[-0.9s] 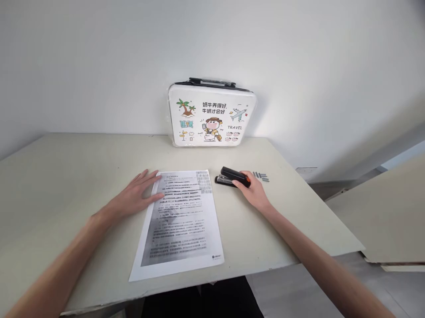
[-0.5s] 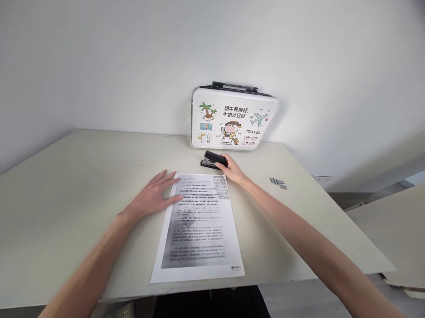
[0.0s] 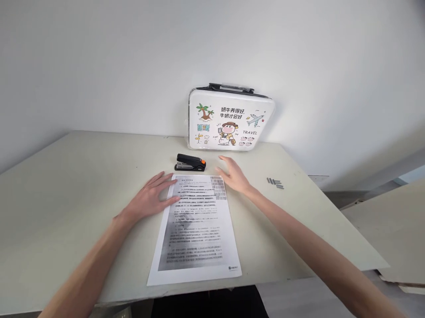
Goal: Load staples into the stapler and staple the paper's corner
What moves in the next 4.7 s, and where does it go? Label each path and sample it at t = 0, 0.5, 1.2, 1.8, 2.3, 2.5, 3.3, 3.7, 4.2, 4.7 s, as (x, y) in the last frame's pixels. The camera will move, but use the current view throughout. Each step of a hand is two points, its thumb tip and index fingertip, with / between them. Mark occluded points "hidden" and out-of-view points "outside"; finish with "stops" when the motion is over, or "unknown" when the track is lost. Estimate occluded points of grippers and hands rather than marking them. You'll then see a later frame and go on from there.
black stapler with orange button: (190, 163) (190, 163) (190, 163) (190, 163) (190, 163) (190, 163) (192, 162) (204, 157) (259, 196) (262, 197)
bunch of metal staple strips: (275, 183) (266, 177) (211, 165) stops
printed white paper: (195, 226) (195, 226) (195, 226) (195, 225) (196, 220) (196, 216) stops
left hand: (179, 199)/(178, 182) (181, 198)/(179, 180) (180, 198)/(178, 182) (180, 198)/(178, 183) (181, 194)/(178, 181) (180, 193)/(178, 180) (191, 161)/(182, 159) (199, 158)/(192, 154) (252, 197)/(245, 192) (251, 212)/(249, 194)
right hand: (218, 170)/(217, 158) (260, 177)/(264, 170) (213, 166)/(205, 157) (224, 167)/(219, 163) (253, 180)/(250, 176) (253, 180)/(249, 178) (255, 181)/(251, 180) (257, 181)/(253, 180) (272, 177)/(263, 184) (269, 176)/(263, 184)

